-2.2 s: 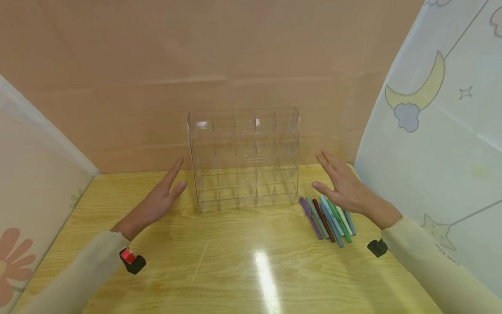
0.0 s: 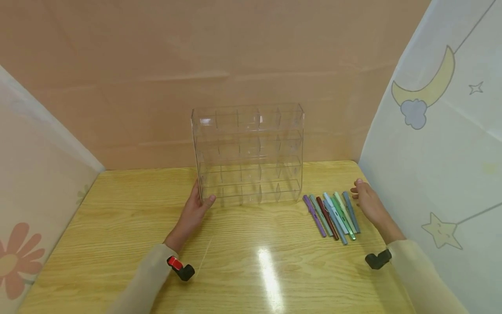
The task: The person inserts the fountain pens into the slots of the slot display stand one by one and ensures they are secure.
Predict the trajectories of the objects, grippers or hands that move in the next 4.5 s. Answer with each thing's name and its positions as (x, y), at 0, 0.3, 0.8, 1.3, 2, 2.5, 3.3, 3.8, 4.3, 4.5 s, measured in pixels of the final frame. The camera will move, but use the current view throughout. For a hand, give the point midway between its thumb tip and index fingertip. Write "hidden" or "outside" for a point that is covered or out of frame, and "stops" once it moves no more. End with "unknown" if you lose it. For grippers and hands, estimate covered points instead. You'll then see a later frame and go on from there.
slate blue fountain pen: (352, 212) (352, 212) (352, 212) (352, 213) (355, 213) (366, 207) (350, 195) (334, 190) (321, 186) (317, 184)
right hand: (364, 182) (362, 188) (355, 196) (354, 198) (356, 201) (368, 192) (355, 182) (340, 179) (327, 176) (323, 174)

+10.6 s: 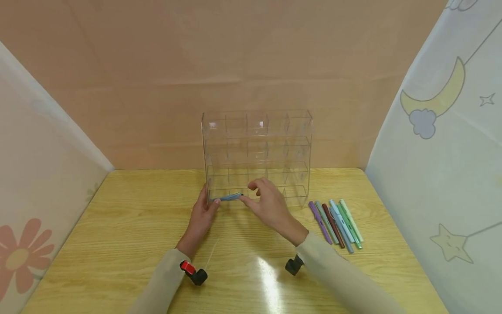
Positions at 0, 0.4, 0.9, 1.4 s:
right hand: (247, 196) (259, 194) (273, 191) (284, 188)

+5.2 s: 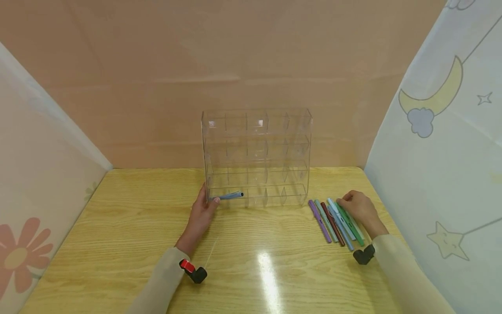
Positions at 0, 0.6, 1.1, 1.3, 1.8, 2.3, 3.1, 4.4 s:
pale green fountain pen: (354, 220) (354, 220) (354, 220) (355, 221) (356, 219) (361, 217) (370, 211) (339, 200)
right hand: (348, 204) (348, 204) (350, 205) (352, 205) (362, 204) (366, 200) (375, 192) (341, 182)

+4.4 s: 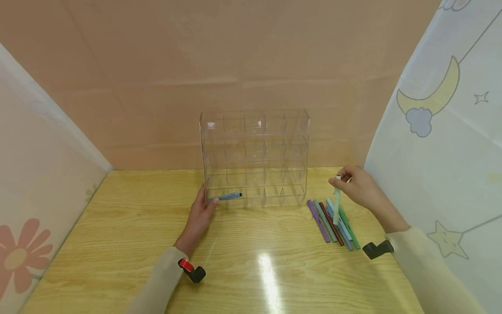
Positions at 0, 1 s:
pale green fountain pen: (337, 200) (307, 187)
right hand: (339, 182) (320, 176)

